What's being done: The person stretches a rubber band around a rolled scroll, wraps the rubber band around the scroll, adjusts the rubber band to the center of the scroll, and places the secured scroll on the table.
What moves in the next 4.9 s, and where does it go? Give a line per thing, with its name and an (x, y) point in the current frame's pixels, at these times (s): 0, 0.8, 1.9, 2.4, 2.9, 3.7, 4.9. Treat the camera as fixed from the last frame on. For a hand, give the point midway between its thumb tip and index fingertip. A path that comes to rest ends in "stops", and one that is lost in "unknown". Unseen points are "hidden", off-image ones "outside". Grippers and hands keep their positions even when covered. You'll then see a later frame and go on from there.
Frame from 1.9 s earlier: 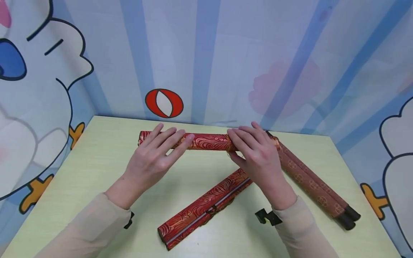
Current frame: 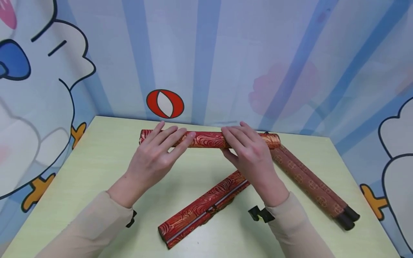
red and gold patterned scroll: (210, 140) (212, 140) (208, 141) (208, 140) (206, 140) (200, 141) (175, 134)
yellow rubber band: (225, 141) (224, 142) hidden (213, 141) (210, 142) (203, 141) (177, 133)
left hand: (188, 139) (189, 140) (186, 140) (186, 140) (185, 140) (180, 140) (161, 134)
right hand: (220, 138) (219, 138) (208, 138) (214, 138) (207, 137) (209, 143) (217, 153)

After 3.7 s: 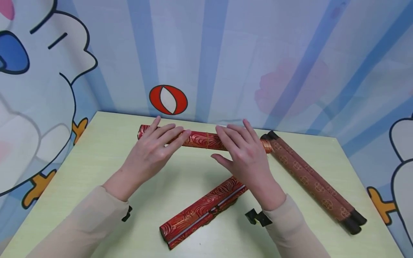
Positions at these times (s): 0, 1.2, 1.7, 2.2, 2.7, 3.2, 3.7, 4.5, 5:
red and gold patterned scroll: (205, 140) (178, 132) stops
yellow rubber band: (207, 140) (180, 132) stops
left hand: (183, 139) (164, 132) (166, 128) (165, 128) (164, 127) (166, 126) (166, 130) (177, 143) (189, 157)
right hand: (213, 142) (221, 153) (229, 165) (234, 172) (230, 173) (232, 172) (233, 163) (245, 156) (244, 160)

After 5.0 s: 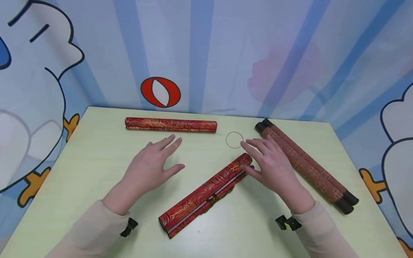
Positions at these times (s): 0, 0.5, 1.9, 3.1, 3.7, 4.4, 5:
yellow rubber band: hidden hidden hidden (257, 150) (236, 146) (221, 149) (219, 146)
left hand: (183, 152) (194, 161) (194, 171) (197, 170) (210, 154) (217, 145) (216, 143)
right hand: (238, 153) (238, 157) (255, 160) (255, 149) (237, 147) (224, 149) (222, 149)

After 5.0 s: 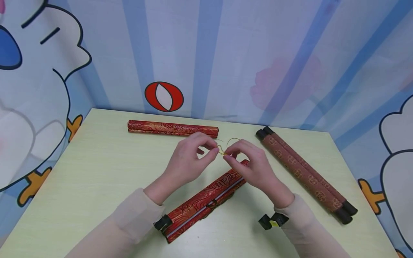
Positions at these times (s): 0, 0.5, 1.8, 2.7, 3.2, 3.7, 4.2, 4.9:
yellow rubber band: (221, 150) (219, 151) (218, 153) (218, 154) (221, 151) (235, 147) (241, 142) (242, 149)
left hand: (217, 148) (211, 144) (213, 149) (218, 146) (214, 143) (206, 154) (215, 184) (215, 193)
right hand: (223, 154) (225, 154) (227, 152) (211, 155) (212, 150) (226, 143) (231, 138) (230, 145)

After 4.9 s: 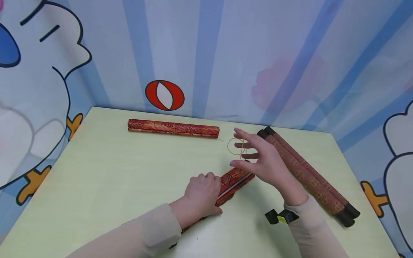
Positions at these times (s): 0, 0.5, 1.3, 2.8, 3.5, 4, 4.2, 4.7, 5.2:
red and gold patterned scroll: (208, 200) (207, 198) (203, 188) (199, 145) (197, 147) (197, 148) (195, 147) (192, 143) (192, 140)
yellow rubber band: (243, 150) (244, 153) (247, 157) (262, 148) (253, 148) (246, 150) (244, 150) (242, 144) (242, 137)
left hand: (216, 194) (213, 196) (207, 182) (201, 142) (202, 144) (201, 145) (201, 144) (199, 141) (199, 137)
right hand: (231, 146) (231, 149) (235, 153) (249, 145) (241, 147) (243, 150) (246, 147) (245, 149) (239, 147)

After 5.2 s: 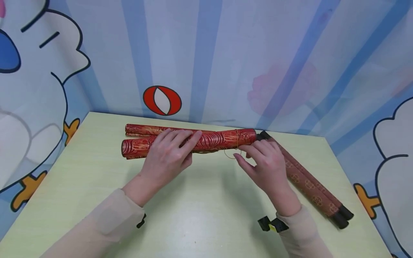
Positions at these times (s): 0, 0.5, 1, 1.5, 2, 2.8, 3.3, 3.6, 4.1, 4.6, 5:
yellow rubber band: (238, 140) (240, 136) (238, 140) (232, 141) (236, 144) (235, 145) (230, 143) (234, 142) (238, 142) stops
right hand: (235, 150) (237, 143) (236, 145) (230, 158) (227, 150) (228, 146) (236, 146) (237, 145) (238, 141) stops

